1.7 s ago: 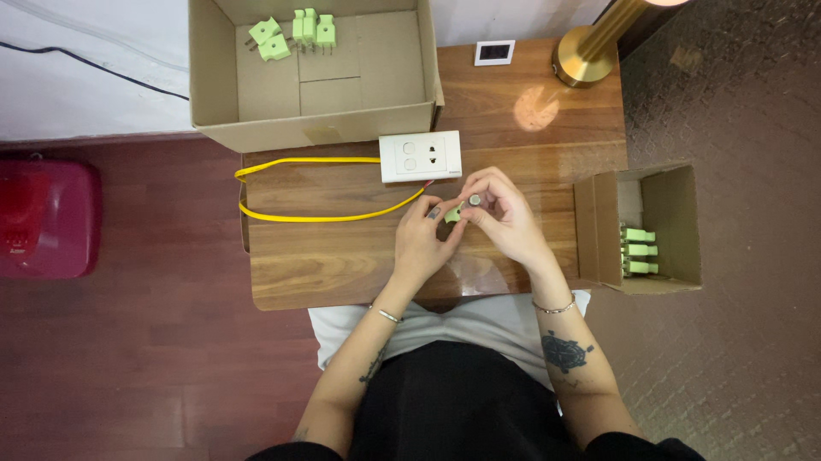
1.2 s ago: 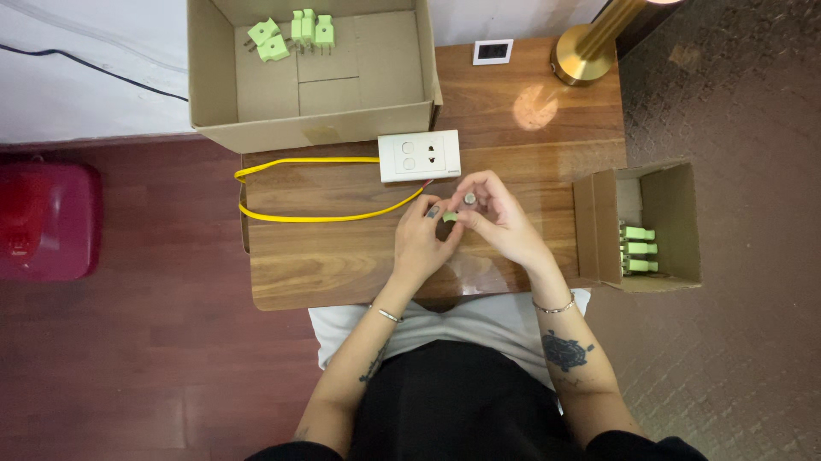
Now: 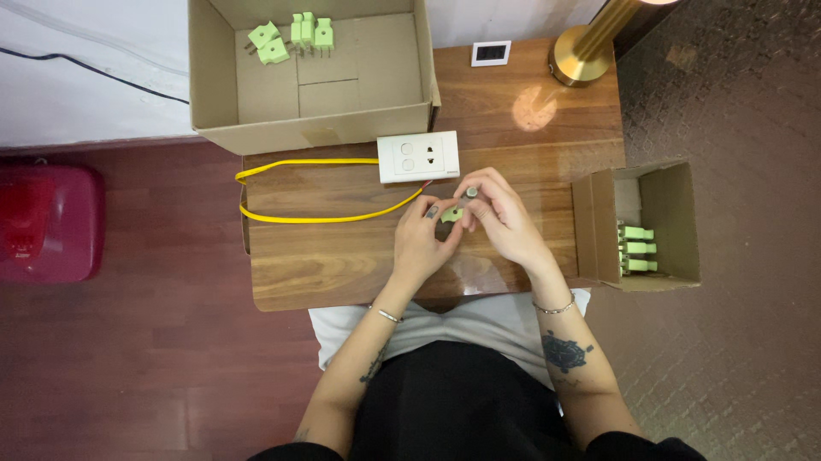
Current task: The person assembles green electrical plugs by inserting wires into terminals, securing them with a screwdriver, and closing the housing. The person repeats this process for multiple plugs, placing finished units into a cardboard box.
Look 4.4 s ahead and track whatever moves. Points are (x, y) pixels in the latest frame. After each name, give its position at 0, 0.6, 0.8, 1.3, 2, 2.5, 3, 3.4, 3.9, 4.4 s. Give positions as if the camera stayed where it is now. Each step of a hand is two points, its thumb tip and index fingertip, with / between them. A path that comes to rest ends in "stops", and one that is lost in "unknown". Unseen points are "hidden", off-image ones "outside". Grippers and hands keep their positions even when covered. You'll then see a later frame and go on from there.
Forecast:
clear-handled screwdriver: (467, 199) (469, 206) (466, 204) (465, 197) (467, 198) (468, 204) (468, 200) (467, 199) (474, 197) (527, 181)
right hand: (469, 197)/(457, 195) (448, 215)/(461, 200) (452, 211)/(460, 198) (465, 206)/(458, 176) (469, 200)/(447, 187) (448, 213)/(456, 198) (456, 208)/(459, 180) (457, 206)/(454, 191) (465, 202)/(465, 184) (528, 185)/(540, 192)

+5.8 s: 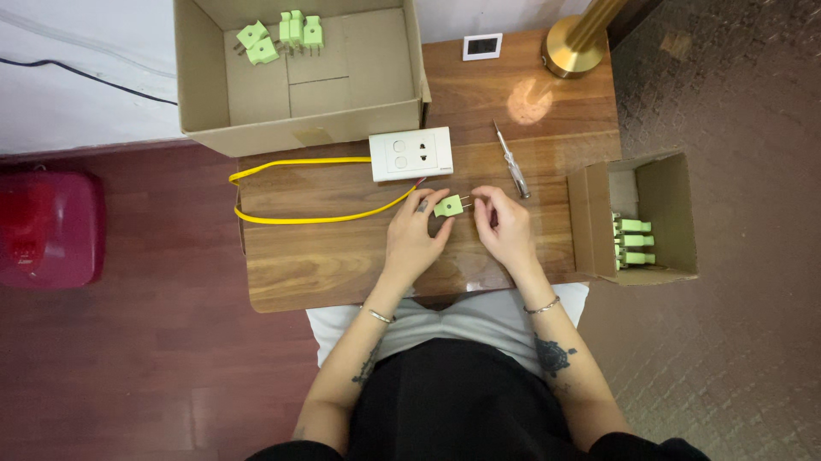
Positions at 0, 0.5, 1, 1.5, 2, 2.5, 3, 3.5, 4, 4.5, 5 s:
green plug cover: (449, 206) (448, 202) (449, 208) (448, 216) (447, 215) (448, 215) (452, 212) (464, 192) stops
metal plug prong: (466, 197) (463, 193) (466, 198) (466, 211) hidden hidden hidden (466, 215) stops
metal plug prong: (467, 205) (466, 200) (469, 207) (466, 218) stops
left hand: (449, 222)/(448, 193) (447, 218)/(445, 191) (451, 225)/(444, 204) (445, 233)/(443, 211) stops
right hand: (480, 203)/(473, 194) (489, 196)/(483, 190) (486, 198)/(482, 191) (461, 219)/(459, 203) (454, 227)/(455, 207) (456, 227)/(455, 206) (457, 223)/(458, 202) (471, 203)/(474, 180) (473, 201)/(461, 189) stops

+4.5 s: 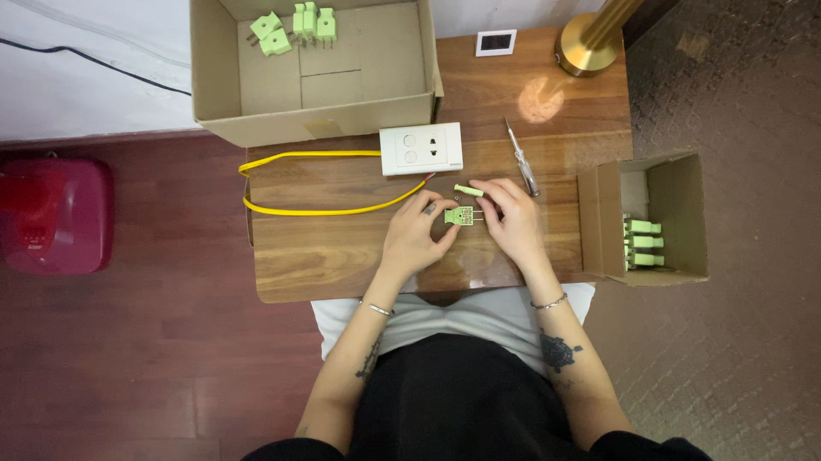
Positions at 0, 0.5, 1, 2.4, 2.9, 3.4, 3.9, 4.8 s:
metal plug prong: (476, 211) (476, 210) (475, 210) (474, 209) (473, 208) (474, 201) (476, 198) (478, 194)
right hand: (480, 198)/(469, 184) (483, 195)/(474, 186) (486, 194)/(481, 188) (481, 210)/(477, 209) (480, 210)/(478, 209) (484, 203)/(483, 203) (486, 201)/(485, 201) (475, 222)/(475, 216)

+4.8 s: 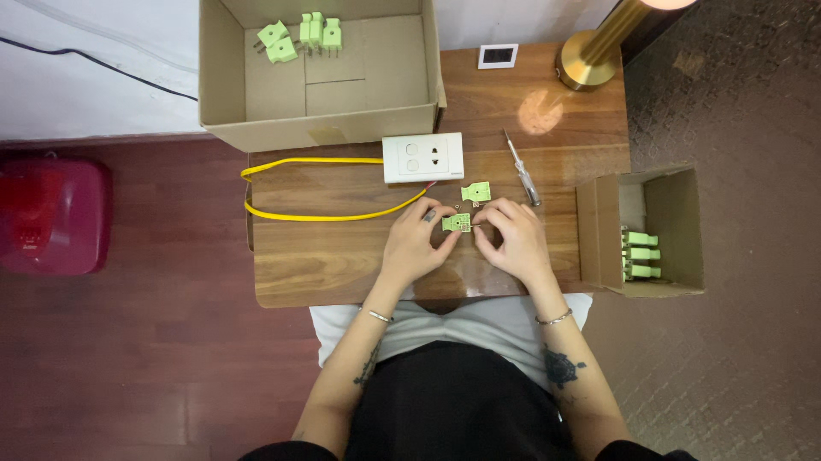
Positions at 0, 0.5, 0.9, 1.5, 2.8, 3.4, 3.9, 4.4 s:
left hand: (456, 236)/(453, 217) (456, 235)/(453, 217) (455, 235)/(454, 217) (455, 235)/(454, 218) (437, 220)/(441, 207) (422, 208)/(422, 205) (442, 231)/(439, 230) (432, 227)/(439, 229)

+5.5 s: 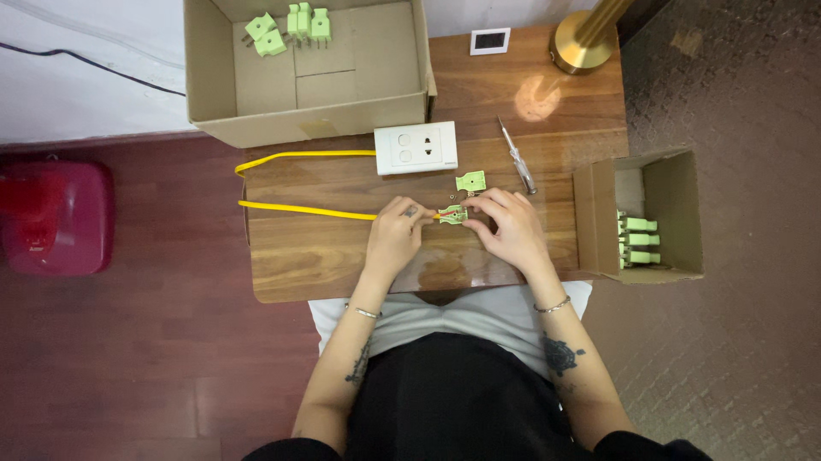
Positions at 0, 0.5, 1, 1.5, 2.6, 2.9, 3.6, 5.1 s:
metal plug prong: hidden hidden hidden (473, 199) (469, 215) stops
right hand: (463, 222)/(464, 207) (463, 221)/(464, 205) (464, 221)/(464, 205) (480, 204)/(479, 200) (474, 217)/(472, 214) (478, 217)/(470, 218) (472, 222)/(467, 217) (477, 207)/(471, 207)

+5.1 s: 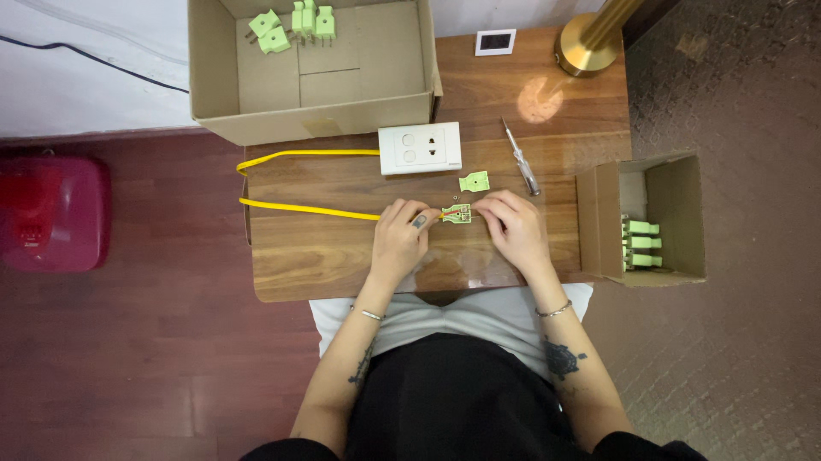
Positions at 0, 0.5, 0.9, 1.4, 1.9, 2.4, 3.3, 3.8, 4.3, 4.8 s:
right hand: (481, 209)/(475, 209) (483, 210)/(474, 212) (474, 212)/(473, 209) (468, 214)/(468, 209) (468, 213)/(468, 209) (470, 213)/(468, 209) (486, 196)/(476, 177) (483, 197)/(485, 187) (496, 193)/(495, 179) (485, 196)/(494, 177)

